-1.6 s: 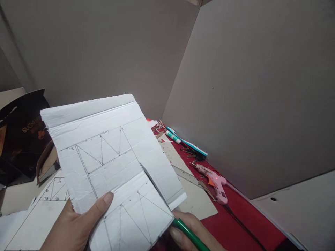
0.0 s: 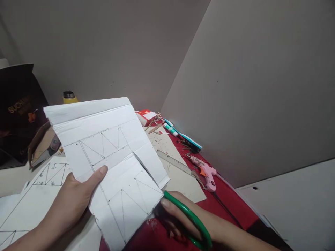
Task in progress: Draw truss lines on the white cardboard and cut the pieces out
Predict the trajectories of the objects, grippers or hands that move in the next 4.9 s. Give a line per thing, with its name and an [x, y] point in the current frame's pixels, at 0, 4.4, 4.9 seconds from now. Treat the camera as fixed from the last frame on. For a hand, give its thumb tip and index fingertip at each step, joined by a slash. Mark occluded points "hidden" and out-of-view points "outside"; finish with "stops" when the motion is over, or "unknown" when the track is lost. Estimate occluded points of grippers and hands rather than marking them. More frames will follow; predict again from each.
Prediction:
white cardboard with truss lines: [109, 163] [118, 171] [118, 172]
green and red scissors: [164, 195] [163, 187] [155, 174]
right hand: [163, 199]/[172, 225] [151, 209]/[146, 199] unknown

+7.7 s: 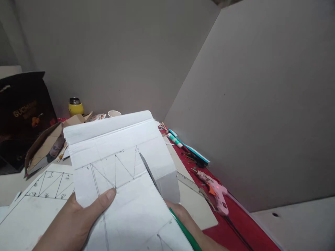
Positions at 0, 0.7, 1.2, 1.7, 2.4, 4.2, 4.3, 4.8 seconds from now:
white cardboard with truss lines: [125, 192] [122, 187] [123, 189] [124, 191] [130, 194] [105, 176] [105, 176] [90, 177]
green and red scissors: hidden [164, 201] [168, 204] [166, 205] [171, 208] [191, 199] [193, 201] [199, 215]

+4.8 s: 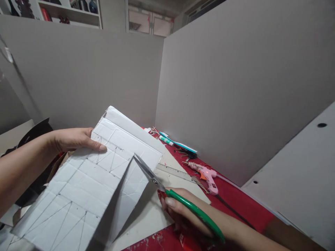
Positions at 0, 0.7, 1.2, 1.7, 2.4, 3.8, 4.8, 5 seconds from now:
white cardboard with truss lines: [94, 183] [120, 171] [125, 155] [118, 150] [102, 141] [98, 153] [101, 155] [100, 155]
green and red scissors: [166, 192] [165, 201] [167, 203] [167, 199] [170, 191] [152, 187] stops
left hand: [108, 152]/[110, 143] [132, 178]/[130, 179] [116, 171]/[118, 170] unknown
right hand: [167, 198]/[174, 214] [162, 199]/[170, 230] [166, 202]/[170, 229] [167, 199]/[169, 222] [172, 196]/[171, 210] [152, 195]/[146, 200] [148, 193]/[148, 200] [148, 193]/[150, 202]

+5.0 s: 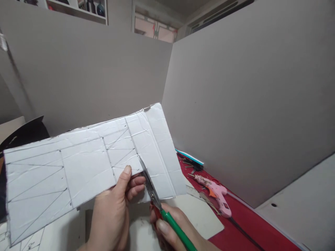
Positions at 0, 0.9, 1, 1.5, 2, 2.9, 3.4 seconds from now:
white cardboard with truss lines: [99, 166] [103, 166] [105, 166] [105, 167] [105, 168] [97, 174] [99, 165]
right hand: [157, 220]/[157, 228] [157, 221]/[159, 232] [157, 220]/[159, 231] [155, 219]/[157, 230] [155, 219]/[161, 231] [162, 218]/[152, 231] [167, 219]/[157, 227]

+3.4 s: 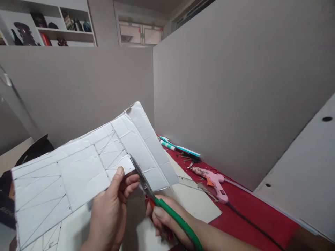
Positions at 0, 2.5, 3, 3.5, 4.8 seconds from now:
white cardboard with truss lines: [94, 169] [114, 216] [113, 207] [114, 207] [115, 212]
green and red scissors: [154, 199] [162, 203] [162, 205] [163, 207] hidden
left hand: [122, 171]/[126, 172] [114, 185]/[116, 178] [112, 182]/[117, 174] [114, 185]/[118, 172] [116, 188]/[122, 172]
right hand: [152, 207]/[151, 217] [162, 205]/[179, 224] unknown

